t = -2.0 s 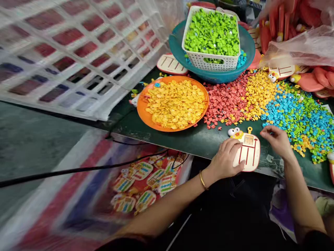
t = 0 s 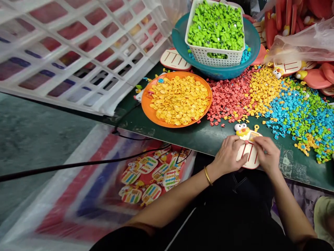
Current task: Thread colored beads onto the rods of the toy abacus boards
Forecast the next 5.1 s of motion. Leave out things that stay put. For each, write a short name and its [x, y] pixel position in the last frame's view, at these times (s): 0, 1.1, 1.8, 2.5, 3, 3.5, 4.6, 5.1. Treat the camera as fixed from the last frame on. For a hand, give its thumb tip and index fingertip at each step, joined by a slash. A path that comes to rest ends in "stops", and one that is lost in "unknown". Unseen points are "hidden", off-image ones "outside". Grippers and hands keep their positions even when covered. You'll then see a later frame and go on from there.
cream duck-shaped toy abacus board: [249, 148] [251, 149] [250, 150] [249, 149] [251, 149] [243, 144] stops
left hand: [247, 153]/[246, 142] [247, 152]/[252, 139] [248, 153]/[245, 152] [235, 121]/[225, 103] [251, 156]/[257, 146] [244, 156]/[246, 144] [242, 154]/[243, 137] [241, 155]/[244, 139]
right hand: [254, 142]/[249, 139] [263, 143]/[262, 142] [250, 141]/[244, 141] [232, 117]/[227, 116] [261, 138]/[259, 137] [257, 120]/[253, 120] [250, 139]/[244, 136] [257, 128]/[252, 128]

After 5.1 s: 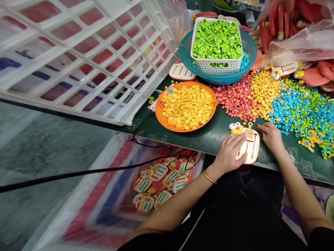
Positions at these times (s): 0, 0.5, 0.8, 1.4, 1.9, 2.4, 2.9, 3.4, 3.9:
left hand: [247, 155]/[248, 139] [246, 154]/[249, 141] [248, 150]/[249, 139] [248, 148]/[253, 137] [251, 153]/[251, 138] [252, 153]/[247, 135] [251, 152]/[246, 132] stops
right hand: [260, 129]/[255, 128] [261, 134]/[256, 133] [260, 140]/[254, 139] [253, 119]/[253, 119] [256, 141]/[253, 143] [249, 141]/[246, 141] [250, 137]/[247, 136] [264, 122]/[260, 123] [256, 129]/[255, 130]

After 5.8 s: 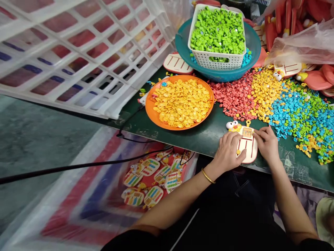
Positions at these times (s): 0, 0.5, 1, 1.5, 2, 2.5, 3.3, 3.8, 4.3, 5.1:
left hand: [245, 150]/[244, 138] [243, 147]/[244, 137] [244, 146]/[245, 138] [245, 147]/[244, 140] [246, 148]/[244, 140] [246, 148]/[243, 142] [248, 149]/[245, 141] [248, 148]/[256, 140] [253, 153]/[249, 143] [257, 149]/[261, 141]
right hand: [255, 134]/[252, 133] [244, 135]/[244, 134] [264, 116]/[263, 119] [263, 123]/[261, 122] [255, 132]/[251, 130] [246, 140]/[238, 138] [250, 144]/[242, 140] [276, 135]/[272, 131] [255, 140]/[248, 139] [258, 129]/[253, 126]

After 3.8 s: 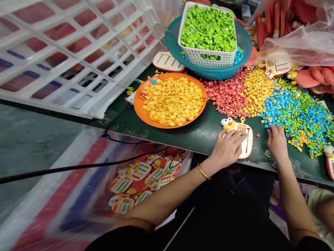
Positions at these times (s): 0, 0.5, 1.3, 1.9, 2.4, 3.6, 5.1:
left hand: [241, 145]/[249, 136] [247, 150]/[243, 140] [250, 146]/[254, 137] [246, 144]/[242, 143] [247, 145]/[243, 137] [248, 144]/[253, 129] [279, 126]/[291, 118]
right hand: [269, 131]/[265, 127] [248, 137]/[242, 136] [251, 126]/[246, 124] [250, 136]/[245, 134] [250, 136]/[243, 133] [253, 131]/[246, 131] [297, 91]/[294, 96]

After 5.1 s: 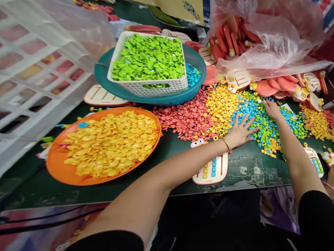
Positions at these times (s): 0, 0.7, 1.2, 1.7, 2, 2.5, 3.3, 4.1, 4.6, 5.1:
cream duck-shaped toy abacus board: [210, 165] [210, 165] [216, 164] [213, 167] [215, 166] [214, 167] [215, 166] [218, 163] [218, 163] [216, 167]
left hand: [254, 140]/[262, 129] [246, 133]/[252, 124] [224, 176]/[222, 158] [223, 178]/[220, 163] [229, 181]/[231, 164] [229, 182]/[222, 153] [231, 181]/[227, 154] [232, 180]/[230, 156] [232, 181]/[229, 158] [220, 166]/[228, 160]
right hand: [264, 102]/[263, 106] [274, 135]/[265, 129] [261, 140]/[261, 140] [222, 159]/[218, 158] [254, 152]/[252, 151] [224, 156]/[220, 156] [233, 154]/[228, 153] [242, 155]/[237, 152] [260, 157]/[257, 156] [247, 164]/[245, 163]

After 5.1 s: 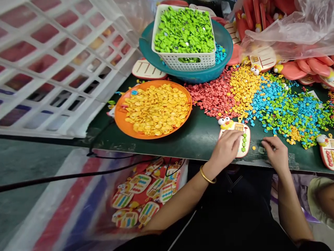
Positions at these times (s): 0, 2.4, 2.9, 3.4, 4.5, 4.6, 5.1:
cream duck-shaped toy abacus board: [262, 60] [262, 60] hidden hidden [237, 147] stops
left hand: [241, 138]/[247, 134] [219, 150]/[223, 147] [224, 143]/[225, 140] [223, 146]/[223, 133] [240, 157]/[240, 141] stops
right hand: [264, 142]/[262, 141] [269, 72]/[268, 72] unknown

